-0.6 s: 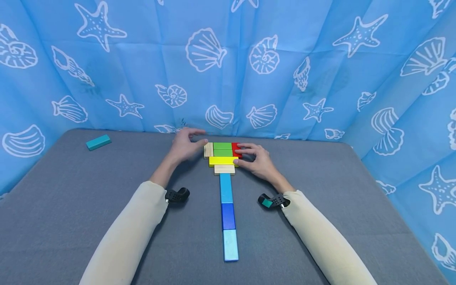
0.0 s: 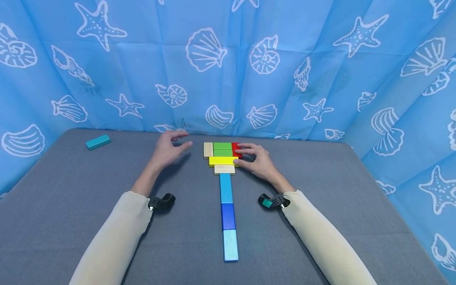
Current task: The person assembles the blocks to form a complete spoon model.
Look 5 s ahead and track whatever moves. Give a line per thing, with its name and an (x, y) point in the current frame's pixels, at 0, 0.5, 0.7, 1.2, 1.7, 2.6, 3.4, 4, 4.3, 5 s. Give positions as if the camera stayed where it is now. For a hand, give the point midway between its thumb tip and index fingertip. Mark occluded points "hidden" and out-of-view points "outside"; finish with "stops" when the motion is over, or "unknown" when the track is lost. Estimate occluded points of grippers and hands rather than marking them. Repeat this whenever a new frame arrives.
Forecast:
teal rectangular block: (98, 142) (98, 142) (98, 142) (98, 142) (98, 142) (105, 143) (114, 143) (118, 137) (127, 127) (172, 126)
left hand: (193, 139) (180, 135) (170, 132) (130, 127) (106, 135) (106, 142) (113, 145) (118, 138) (127, 128) (175, 127)

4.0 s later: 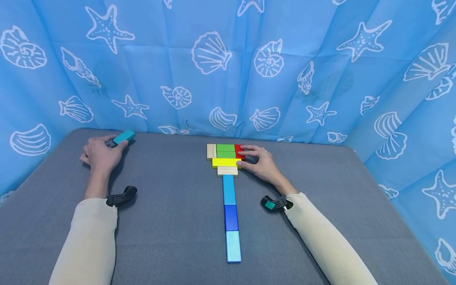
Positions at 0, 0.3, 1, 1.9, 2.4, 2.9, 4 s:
teal rectangular block: (123, 138) (133, 127) (178, 127) (217, 135) (225, 136) (225, 139) hidden
left hand: (123, 138) (133, 129) (180, 128) (219, 136) (228, 136) (227, 138) unknown

